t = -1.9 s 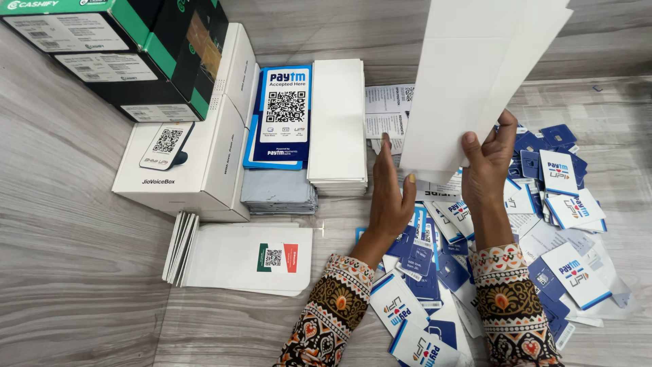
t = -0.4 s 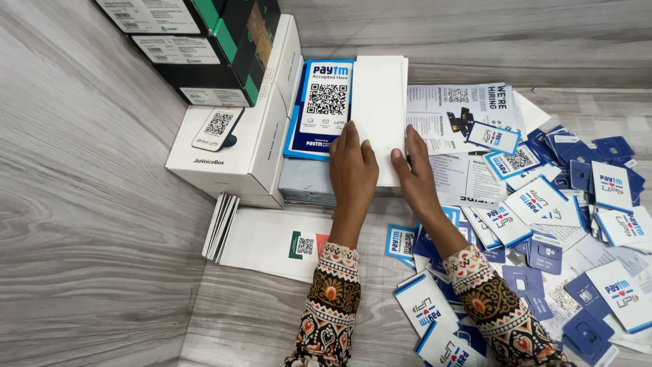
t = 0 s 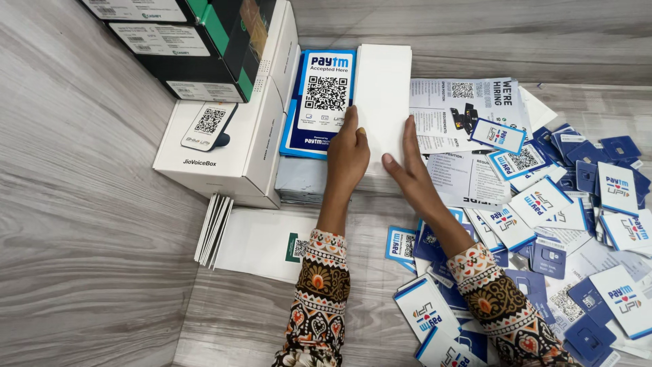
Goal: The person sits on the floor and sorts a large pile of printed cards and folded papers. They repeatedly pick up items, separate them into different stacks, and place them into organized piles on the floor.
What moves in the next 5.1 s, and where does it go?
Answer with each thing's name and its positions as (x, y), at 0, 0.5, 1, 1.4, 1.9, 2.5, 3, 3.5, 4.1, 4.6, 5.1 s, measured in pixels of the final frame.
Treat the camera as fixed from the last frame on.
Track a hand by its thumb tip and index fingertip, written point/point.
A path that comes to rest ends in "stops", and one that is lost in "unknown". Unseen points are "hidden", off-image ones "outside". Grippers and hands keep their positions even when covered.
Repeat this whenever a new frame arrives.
long white envelope: outside outside outside outside outside outside (490, 286) (492, 249) (480, 229) (533, 167) (398, 129)
white Paytm UPI card: (448, 352) (448, 352) (448, 352) (467, 359) (456, 235) hidden hidden hidden hidden hidden hidden
left hand: (360, 129)/(351, 107) (360, 123)/(352, 91) (447, 233)/(419, 168) outside/(479, 309) (472, 258)/(451, 200) (488, 270)/(487, 226) (510, 306)/(518, 269) (475, 229)/(471, 196) (457, 209)/(456, 180) (459, 209)/(453, 177) (364, 182)/(359, 155)
right hand: (383, 153)/(410, 117) (388, 112)/(411, 84) (431, 169)/(442, 137) (456, 195)/(469, 164) (466, 204)/(471, 181) (499, 181)/(513, 168) (523, 174)/(532, 164) (507, 174)/(521, 182) (471, 242)/(498, 190) (587, 187)/(529, 164) (431, 150)/(429, 131)

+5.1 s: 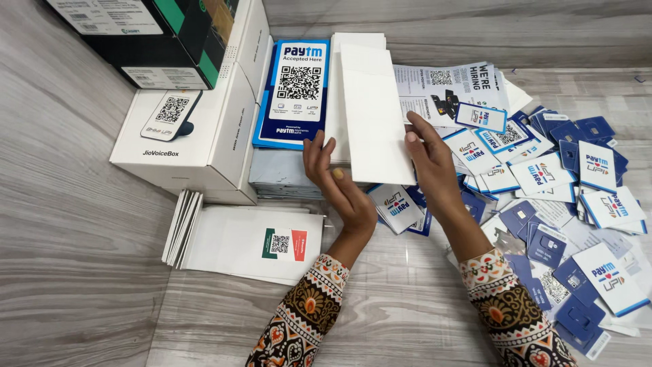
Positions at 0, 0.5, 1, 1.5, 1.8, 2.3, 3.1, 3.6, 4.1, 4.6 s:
long white envelope: (375, 114) (361, 101) (355, 92) stops
bunch of hiring flyers: (448, 94) (448, 94) (448, 94) (438, 88) (515, 65) (521, 52) (491, 65) (551, 60) (538, 73) (527, 79)
left hand: (339, 169)/(333, 141) (341, 165)/(322, 140) (430, 197)/(436, 177) (435, 199)/(427, 171) (430, 177)/(414, 145) (420, 123)/(413, 103) (446, 97)/(428, 86) (449, 89)/(431, 65) (433, 102)/(408, 77) (434, 103)/(415, 84)
right hand: (408, 133)/(406, 114) (350, 163)/(368, 113) (421, 119)/(433, 96) (416, 109)/(419, 105) (528, 92)/(524, 88) (504, 96)/(501, 94) (448, 117)/(451, 107) (536, 90)/(586, 71) (536, 98)/(555, 76) (522, 104)/(539, 93)

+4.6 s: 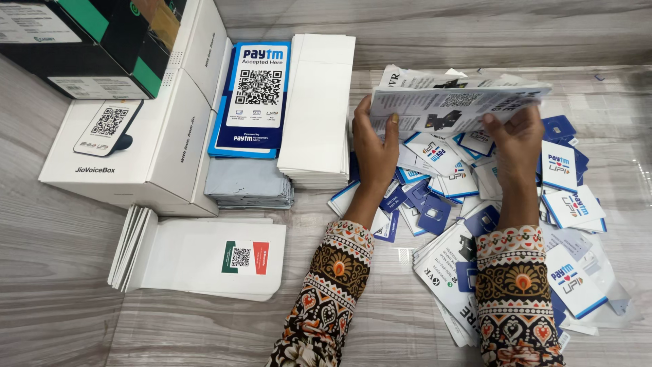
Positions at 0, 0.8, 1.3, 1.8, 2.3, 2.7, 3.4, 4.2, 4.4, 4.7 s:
bunch of hiring flyers: (456, 107) (530, 63) (580, 53) (583, 59) (575, 59) (551, 61) (461, 101) (402, 97) (399, 102) (398, 110)
bunch of hiring flyers: (428, 80) (428, 80) (451, 114) (447, 162) (443, 172) (449, 184) (441, 193) stops
left hand: (394, 117)/(375, 98) (399, 127)/(373, 104) (426, 129)/(398, 111) (425, 175)/(413, 139) (446, 138)/(427, 123) (449, 146)/(452, 136) (403, 189)/(398, 173) (408, 199)/(398, 175) (410, 200)/(399, 175) (425, 214)/(406, 177)
right hand: (483, 117)/(499, 106) (531, 114)/(560, 95) (539, 116)/(561, 104) (543, 115)/(567, 104) (546, 113)/(569, 103) (534, 113)/(564, 98) (505, 122)/(518, 104) (444, 98)/(458, 99) (459, 102)/(478, 90) (463, 138)/(481, 118)

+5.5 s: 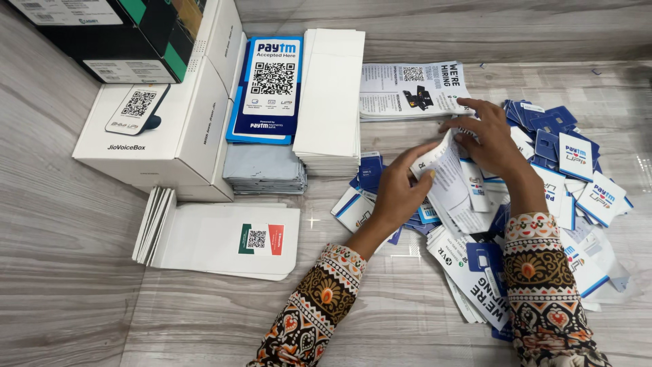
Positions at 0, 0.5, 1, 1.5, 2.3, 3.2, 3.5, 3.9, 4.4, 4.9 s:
bunch of hiring flyers: (453, 178) (445, 125) (459, 134) (468, 122) (423, 85) (415, 91) stops
small Paytm QR cards: hidden (418, 161) (418, 161) (418, 161) (418, 161) (418, 161) (420, 154) (424, 136) (434, 124) (434, 126)
white Paytm UPI card: hidden hidden hidden (361, 215) (361, 215) (361, 215) (361, 215) (361, 215) (376, 222) (370, 212)
left hand: (432, 175)/(434, 146) (401, 142)/(387, 106) (385, 136)/(391, 124) (396, 148)/(397, 124) (413, 163)/(405, 142) (433, 179)/(411, 142) (411, 159)/(406, 152) (415, 160)/(401, 132) (403, 253)/(359, 188) (382, 234)/(359, 178)
right hand: (456, 141)/(444, 129) (495, 105)/(496, 102) (556, 120)/(548, 58) (489, 133)/(484, 130) (464, 89)/(472, 74) (435, 159)/(437, 123) (426, 183)/(419, 142) (432, 140)/(428, 139) (440, 134)/(436, 133) (440, 134)/(436, 133)

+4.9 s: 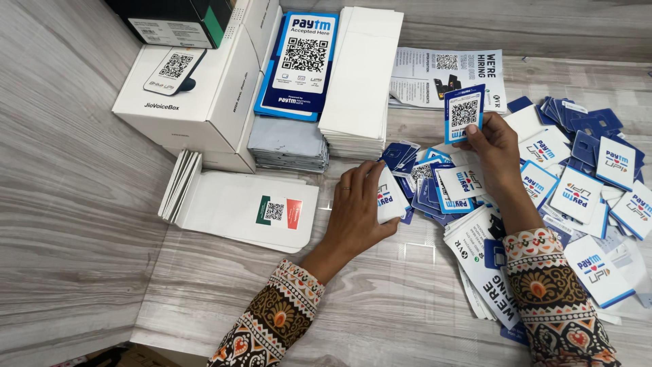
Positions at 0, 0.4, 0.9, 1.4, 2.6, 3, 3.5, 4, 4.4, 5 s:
small Paytm QR cards: (464, 115) (397, 157) (384, 170) (364, 180) (427, 116) (399, 126) stops
white Paytm UPI card: (387, 198) (384, 183) (364, 178) hidden hidden hidden (408, 122) (408, 122) (408, 122) hidden
long white envelope: (522, 122) (522, 122) (522, 122) (522, 122) (522, 122) (522, 122) (522, 122) (522, 122) (469, 136) (484, 113)
left hand: (397, 222)/(379, 163) (400, 201)/(378, 151) (383, 185)/(351, 154) (374, 184)/(352, 152) (438, 189)/(421, 164) (434, 189)/(419, 168) (451, 225)/(438, 173) (444, 226)/(426, 185) stops
right hand: (468, 126)/(464, 125) (410, 167)/(402, 161) (391, 183)/(387, 166) (380, 192)/(384, 179) (439, 133)/(444, 108) (463, 124)/(457, 111) (473, 148)/(465, 131) (495, 156)/(471, 127) (492, 156)/(478, 126) (529, 102)/(525, 90)

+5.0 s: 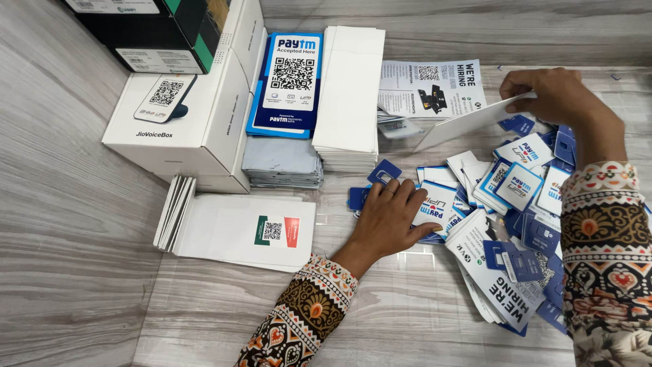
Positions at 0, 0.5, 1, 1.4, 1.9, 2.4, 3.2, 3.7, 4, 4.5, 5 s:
long white envelope: (471, 122) (535, 58) (429, 72) (358, 88) (349, 88) stops
bunch of hiring flyers: (493, 270) (493, 270) (493, 270) (493, 270) (491, 273) (490, 275) (459, 234) (454, 183) (507, 135) (466, 135) (484, 149)
left hand: (440, 229)/(422, 193) (438, 220)/(423, 187) (403, 180)/(385, 158) (359, 153)/(312, 131) (359, 150)/(324, 124) (465, 303)/(479, 223) (417, 204)/(428, 173) (416, 199)/(415, 163) (416, 202)/(410, 159) (400, 180)/(400, 159) (394, 174)/(414, 147)
right hand: (509, 107)/(505, 96) (503, 95)/(521, 78) (446, 106)/(446, 83) (380, 99)/(380, 83) (369, 92)/(386, 84) (466, 120)/(459, 106) (447, 194)/(437, 173) (478, 140)/(487, 132) (555, 112)/(575, 115) (494, 128)/(549, 91) (531, 114)/(541, 90)

